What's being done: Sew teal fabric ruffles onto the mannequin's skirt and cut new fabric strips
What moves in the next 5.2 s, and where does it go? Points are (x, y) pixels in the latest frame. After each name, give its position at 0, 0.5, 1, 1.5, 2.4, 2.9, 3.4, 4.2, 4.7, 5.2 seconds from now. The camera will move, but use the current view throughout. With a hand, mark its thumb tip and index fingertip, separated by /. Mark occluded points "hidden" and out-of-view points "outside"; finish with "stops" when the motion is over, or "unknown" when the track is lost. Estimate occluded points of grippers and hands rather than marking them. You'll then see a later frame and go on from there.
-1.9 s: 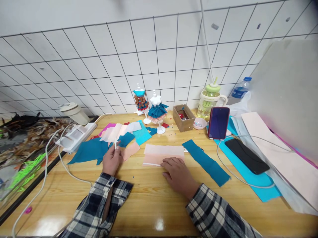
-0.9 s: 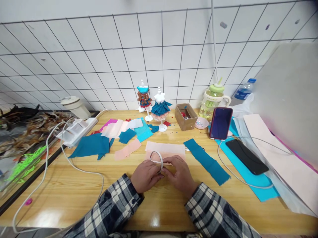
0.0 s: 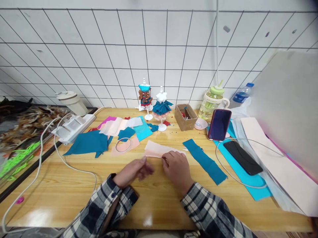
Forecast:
pale pink two-tone fabric strip: (162, 151) (152, 149) (152, 150) (157, 154) (158, 179) (159, 182) (161, 181) (162, 181) (159, 178) (159, 179)
white tape strip: (153, 156) (143, 155) (146, 157) (149, 158) (153, 163) (156, 165) (158, 165) (167, 158) (171, 152) (173, 152)
left hand: (146, 155)/(151, 165) (153, 160)/(157, 160) (154, 162)/(159, 165) (155, 165)/(158, 170) (155, 170)/(150, 176) (156, 173)/(151, 180) (159, 176)/(151, 181) (158, 181)/(153, 188) (150, 173)/(151, 180) (153, 175)/(152, 183)
right hand: (164, 159)/(164, 161) (156, 161)/(154, 160) (154, 161)/(154, 163) (155, 164)/(157, 165) (159, 164)/(159, 165) (160, 163)/(160, 164) (164, 160)/(163, 161) (173, 152)/(173, 153) (179, 149)/(178, 150) (180, 148)/(179, 149)

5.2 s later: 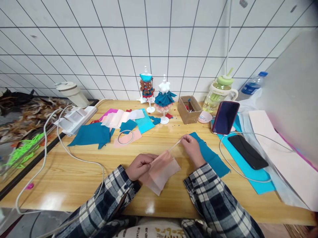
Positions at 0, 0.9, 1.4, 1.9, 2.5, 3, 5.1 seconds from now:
pale pink two-tone fabric strip: (161, 171) (161, 172) (161, 172) (160, 172) (157, 160) (160, 153) hidden
white tape strip: (175, 145) (175, 146) (176, 146) (176, 145) (179, 139) (173, 144) (185, 130)
left hand: (154, 167)/(153, 174) (155, 168)/(152, 175) (155, 168)/(152, 176) (154, 167)/(150, 175) (153, 154)/(146, 152) (167, 143)/(163, 141) unknown
right hand: (183, 141)/(182, 142) (183, 141)/(182, 143) (183, 141)/(182, 142) (184, 141)/(183, 142) (182, 139)/(183, 139) (177, 143)/(179, 144) (195, 131)/(196, 133)

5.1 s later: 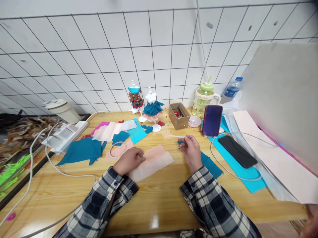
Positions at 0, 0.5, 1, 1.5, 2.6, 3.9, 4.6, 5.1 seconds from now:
white tape strip: (175, 137) (178, 136) (155, 162) (151, 171) (141, 163) (138, 167) (140, 166) (143, 167)
right hand: (184, 137)/(186, 139) (186, 137)/(188, 138) (167, 154)/(165, 156) (161, 168)/(155, 170) (147, 157)/(147, 151) (143, 164)/(143, 164) (149, 164)/(149, 160) (152, 164)/(154, 160)

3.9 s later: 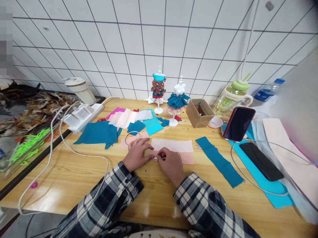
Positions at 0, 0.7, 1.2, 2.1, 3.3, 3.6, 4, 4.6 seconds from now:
thin white tape roll: (133, 138) (133, 138) (133, 138) (130, 130) (170, 150) (168, 150) (169, 149) (162, 150)
left hand: (154, 156)/(153, 150) (152, 154)/(152, 149) (152, 154)/(152, 144) (129, 138)/(128, 136) (167, 163)/(173, 162) (165, 162)/(173, 162) (165, 162)/(172, 160) (166, 162)/(169, 161)
right hand: (159, 156)/(158, 156) (165, 157)/(165, 153) (168, 157)/(170, 154) (172, 162)/(167, 155) (174, 161)/(177, 151) (173, 160)/(178, 154) (173, 159)/(180, 148) (175, 158)/(179, 157)

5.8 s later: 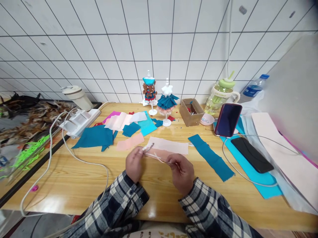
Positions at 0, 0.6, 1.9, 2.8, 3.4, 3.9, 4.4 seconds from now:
thin white tape roll: (148, 148) hidden (131, 142) stops
white tape strip: (159, 158) (158, 157) (162, 158) (164, 160) (165, 160) stops
left hand: (140, 149)/(143, 154) (142, 152)/(147, 143) (155, 155)/(160, 151) (160, 158)/(162, 157) stops
right hand: (171, 162)/(169, 166) (165, 158)/(167, 159) (170, 157)/(167, 158) (169, 156)/(168, 155) (169, 157)/(168, 157) (170, 160)/(170, 158) (172, 162)/(171, 160)

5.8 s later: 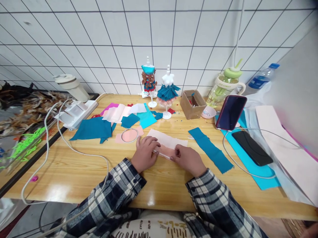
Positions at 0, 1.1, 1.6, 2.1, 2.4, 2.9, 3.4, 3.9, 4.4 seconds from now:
thin white tape roll: (129, 135) (129, 135) (129, 135) (129, 131) (119, 127) (166, 140) (164, 141) (162, 141) (161, 141)
left hand: (158, 154)/(162, 148) (169, 173)/(171, 153) (151, 150)/(154, 138) (129, 138)/(128, 139) (123, 136)/(121, 131) (168, 154)/(172, 150) (165, 153)/(172, 148) (165, 152)/(168, 150) (159, 148)/(161, 150)
right hand: (173, 157)/(177, 156) (184, 152)/(178, 152) (184, 150)/(180, 150) (187, 148)/(183, 146) (183, 148)/(180, 144) (172, 148)/(171, 141) (171, 148)/(171, 145) (173, 149)/(173, 141) (174, 151)/(172, 152)

